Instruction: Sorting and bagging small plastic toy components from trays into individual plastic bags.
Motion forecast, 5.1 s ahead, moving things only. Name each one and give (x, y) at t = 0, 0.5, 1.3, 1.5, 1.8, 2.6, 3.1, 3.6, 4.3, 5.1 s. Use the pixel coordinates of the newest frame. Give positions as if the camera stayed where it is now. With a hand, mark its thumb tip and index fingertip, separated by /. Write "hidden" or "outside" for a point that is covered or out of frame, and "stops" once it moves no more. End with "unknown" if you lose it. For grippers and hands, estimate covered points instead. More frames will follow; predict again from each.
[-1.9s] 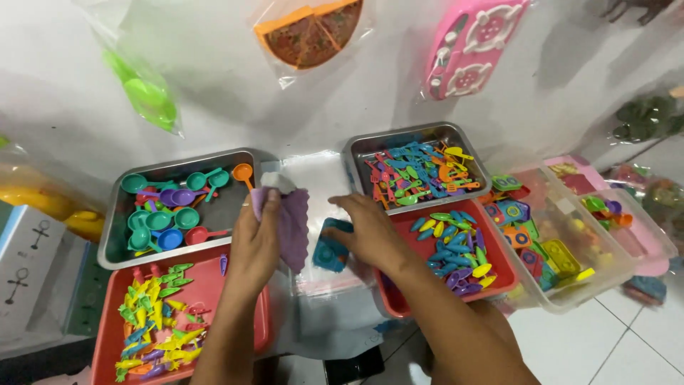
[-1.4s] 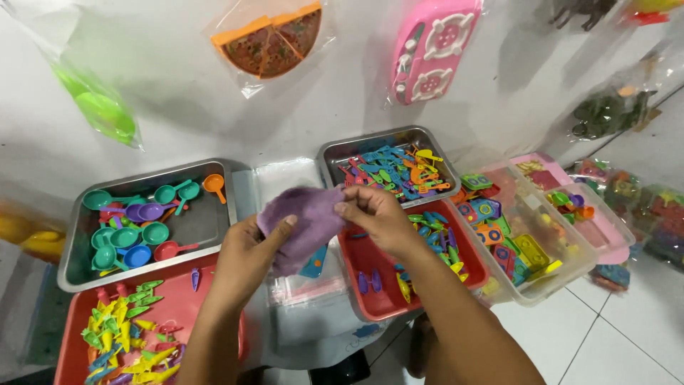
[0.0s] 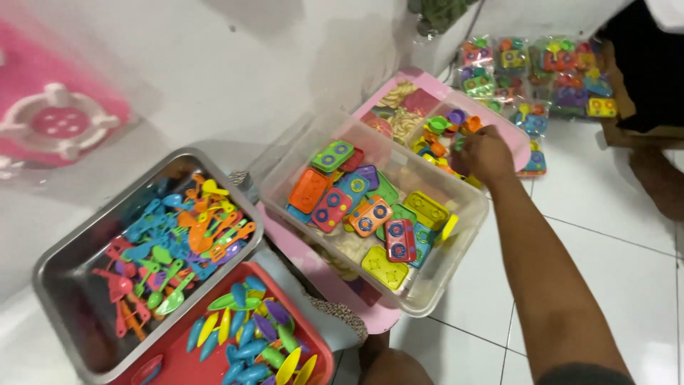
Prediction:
small green toy pot: hidden (315, 250) outside outside outside outside outside outside outside hidden
right hand: (462, 156)/(462, 152) (313, 272)/(301, 244) outside outside outside outside outside outside outside outside

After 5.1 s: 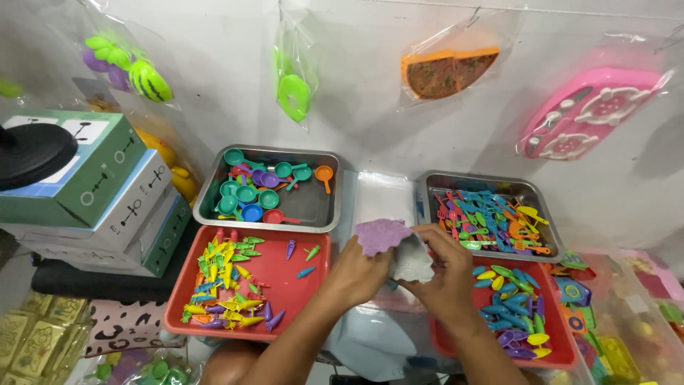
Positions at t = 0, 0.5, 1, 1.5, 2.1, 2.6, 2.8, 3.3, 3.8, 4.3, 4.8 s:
purple and grey cloth: (393, 246) (395, 259) (390, 253) (392, 238) (372, 206) (322, 187) (348, 195) (370, 209) (365, 200) (383, 308) (404, 259)
small green toy pot: hidden hidden hidden hidden (410, 229) (374, 244) stops
pink toy utensil set: hidden hidden hidden hidden hidden hidden hidden hidden (476, 205) (456, 174) (475, 194)
left hand: (389, 245)/(399, 232) (394, 265)/(405, 245) (386, 253)/(388, 260) (377, 241)/(381, 251) (364, 201)/(369, 226) (335, 190)/(332, 200) (357, 213)/(346, 215) (375, 219)/(370, 224) (354, 217)/(365, 206) (379, 222)/(380, 214) (422, 285)/(412, 278)
right hand: (391, 276)/(402, 235) (398, 274)/(404, 230) (407, 263)/(418, 252) (386, 260)/(403, 244) (406, 247)/(417, 218) (407, 270)/(405, 236) (461, 247)/(460, 233) (454, 244)/(452, 231) (494, 209)/(492, 200) (480, 184)/(478, 172) (500, 201)/(498, 189)

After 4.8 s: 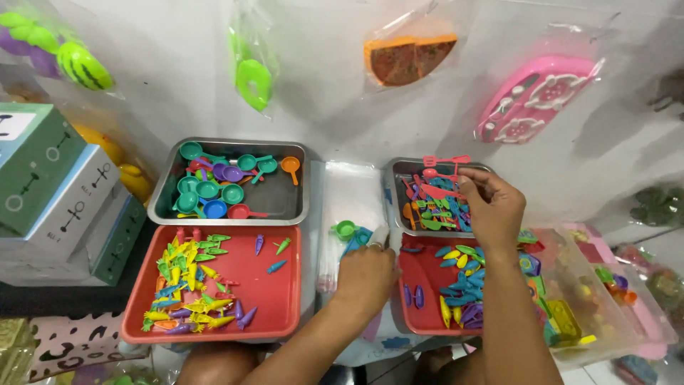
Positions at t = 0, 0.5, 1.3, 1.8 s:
purple and grey cloth: (376, 244) (394, 227) (365, 219) (381, 200)
pink toy utensil set: (441, 176) (439, 179) (358, 210) (364, 220)
left hand: (394, 268)/(384, 262) (350, 198)/(370, 198) (338, 198)/(351, 185) (354, 212)/(352, 195)
right hand: (464, 182)/(462, 171) (457, 201)/(455, 194) (371, 240)/(364, 226) (401, 208)/(395, 197)

